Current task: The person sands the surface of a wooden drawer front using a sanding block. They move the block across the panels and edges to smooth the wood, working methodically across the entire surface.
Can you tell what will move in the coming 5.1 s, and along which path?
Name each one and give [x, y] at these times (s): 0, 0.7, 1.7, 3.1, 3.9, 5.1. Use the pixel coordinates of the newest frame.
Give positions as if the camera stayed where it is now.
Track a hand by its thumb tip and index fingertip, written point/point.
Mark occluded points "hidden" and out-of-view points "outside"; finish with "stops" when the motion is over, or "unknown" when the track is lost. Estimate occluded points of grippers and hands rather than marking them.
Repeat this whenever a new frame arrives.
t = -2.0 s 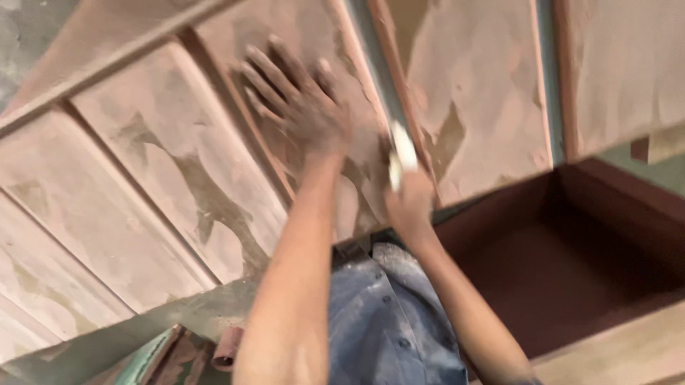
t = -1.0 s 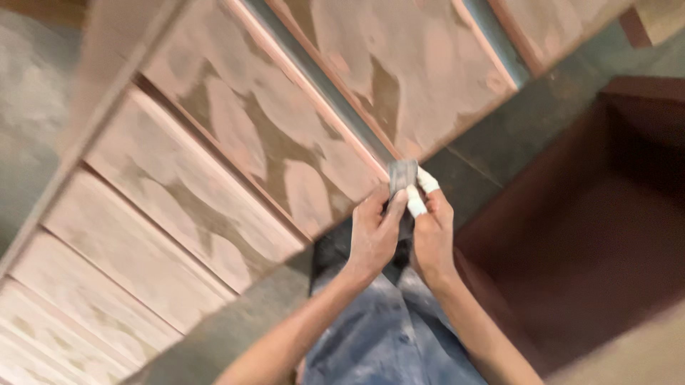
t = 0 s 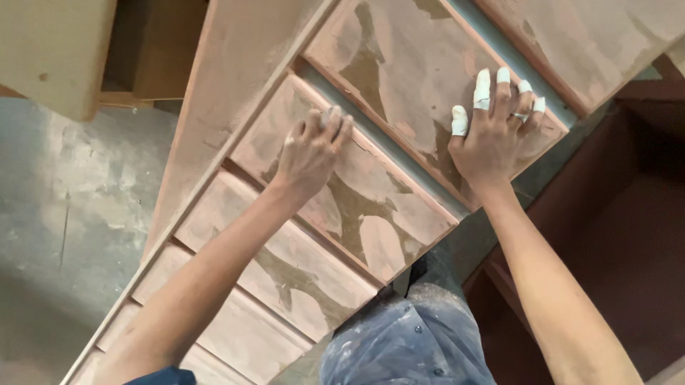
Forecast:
small gray sanding pad: [326, 122] [327, 106] [330, 133] [373, 168] [401, 189] [390, 186]
left hand: [336, 135]/[351, 111] [335, 124]/[334, 95] [329, 153]/[347, 126] [384, 183]/[388, 169] [409, 211]/[415, 183] [399, 215]/[408, 189]
right hand: [459, 111]/[486, 79] [466, 105]/[493, 71] [461, 112]/[488, 78] [457, 117]/[482, 83] [454, 117]/[480, 85] [457, 120]/[478, 92]

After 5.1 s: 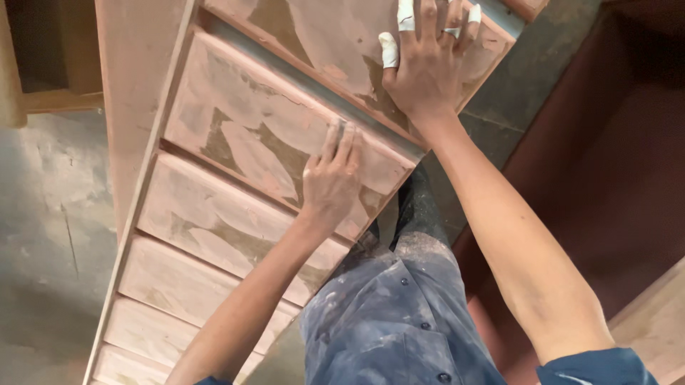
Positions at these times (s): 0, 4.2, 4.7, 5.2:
small gray sanding pad: [338, 135] [391, 156] [369, 140] [344, 137]
left hand: [356, 165]/[358, 133] [397, 183]/[413, 153] [390, 167]/[383, 131] [368, 168]/[372, 130]

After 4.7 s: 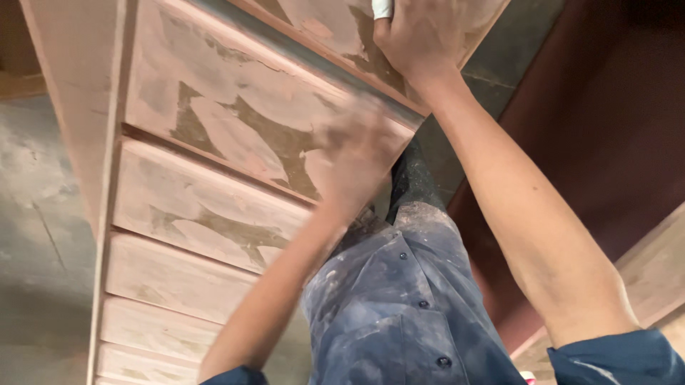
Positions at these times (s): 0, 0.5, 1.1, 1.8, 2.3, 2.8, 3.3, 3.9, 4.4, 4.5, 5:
small gray sanding pad: [364, 115] [337, 113] [198, 12] [222, 44] [177, 2] [299, 89] [255, 75] [174, 49] [175, 74] [200, 75] [342, 149]
left hand: [388, 143]/[379, 104] [364, 145]/[366, 104] [256, 69]/[230, 20] [280, 96]/[277, 53] [226, 41]/outside [303, 107]/[297, 62] [274, 87]/[271, 47] [220, 69]/[184, 29] [250, 93]/[213, 56] [270, 96]/[233, 64] [303, 153]/[266, 142]

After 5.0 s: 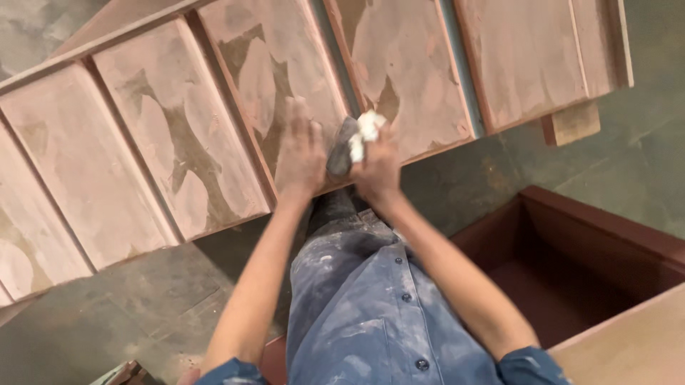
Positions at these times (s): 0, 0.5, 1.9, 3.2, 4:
small gray sanding pad: [344, 148] [352, 115] outside outside [352, 94]
left hand: [315, 129]/[299, 100] [274, 38]/[238, 21] [273, 30]/[236, 13] [265, 20]/[228, 1] [275, 20]/outside
right hand: [356, 140]/[361, 120] [330, 136]/[351, 104] [300, 34]/outside outside [343, 114]/[350, 85]

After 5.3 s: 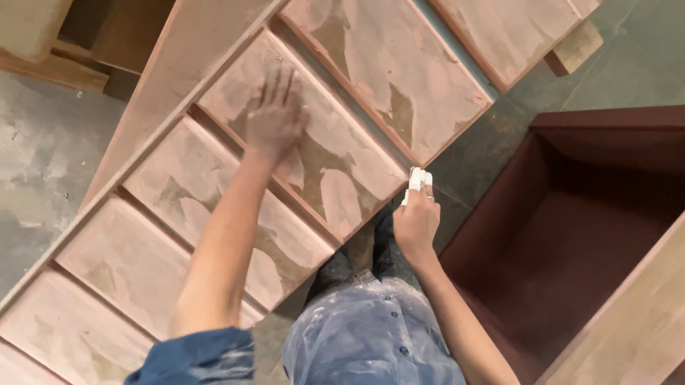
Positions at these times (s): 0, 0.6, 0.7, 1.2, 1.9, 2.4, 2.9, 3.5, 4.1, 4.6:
small gray sanding pad: [416, 183] [398, 176] [384, 159] [426, 201] [374, 151] [432, 194] [439, 200] [389, 146] [409, 195] [383, 188]
right hand: [410, 203]/[416, 171] [377, 186]/[392, 163] [360, 177]/[372, 159] [416, 219]/[420, 199] [359, 176]/[361, 161] [428, 214]/[431, 188] [443, 211]/[439, 196] [388, 157]/[384, 145] [416, 213]/[410, 199] [398, 216]/[388, 190]

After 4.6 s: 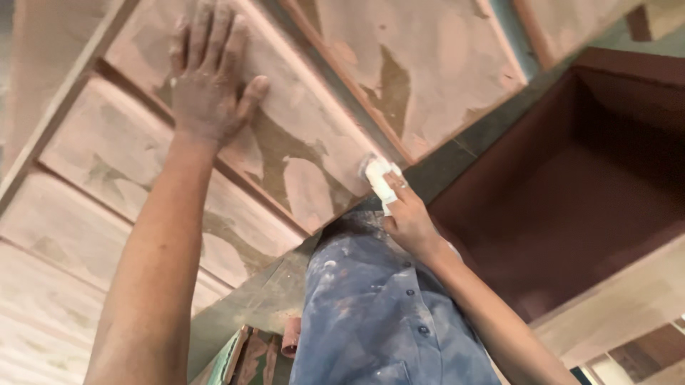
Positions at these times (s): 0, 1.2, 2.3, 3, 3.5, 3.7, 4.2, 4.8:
small gray sanding pad: [374, 173] [314, 102] [224, 16] outside outside outside [251, 6] [348, 109]
left hand: [268, 76]/[239, 19] [248, 60]/[233, 9] [206, 45]/outside [211, 48]/outside [210, 51]/outside [206, 42]/outside [208, 44]/outside [225, 46]/outside
right hand: [390, 207]/[380, 177] [321, 145]/[310, 107] [247, 31]/outside [218, 6]/outside outside outside [249, 35]/outside [318, 114]/[321, 92]

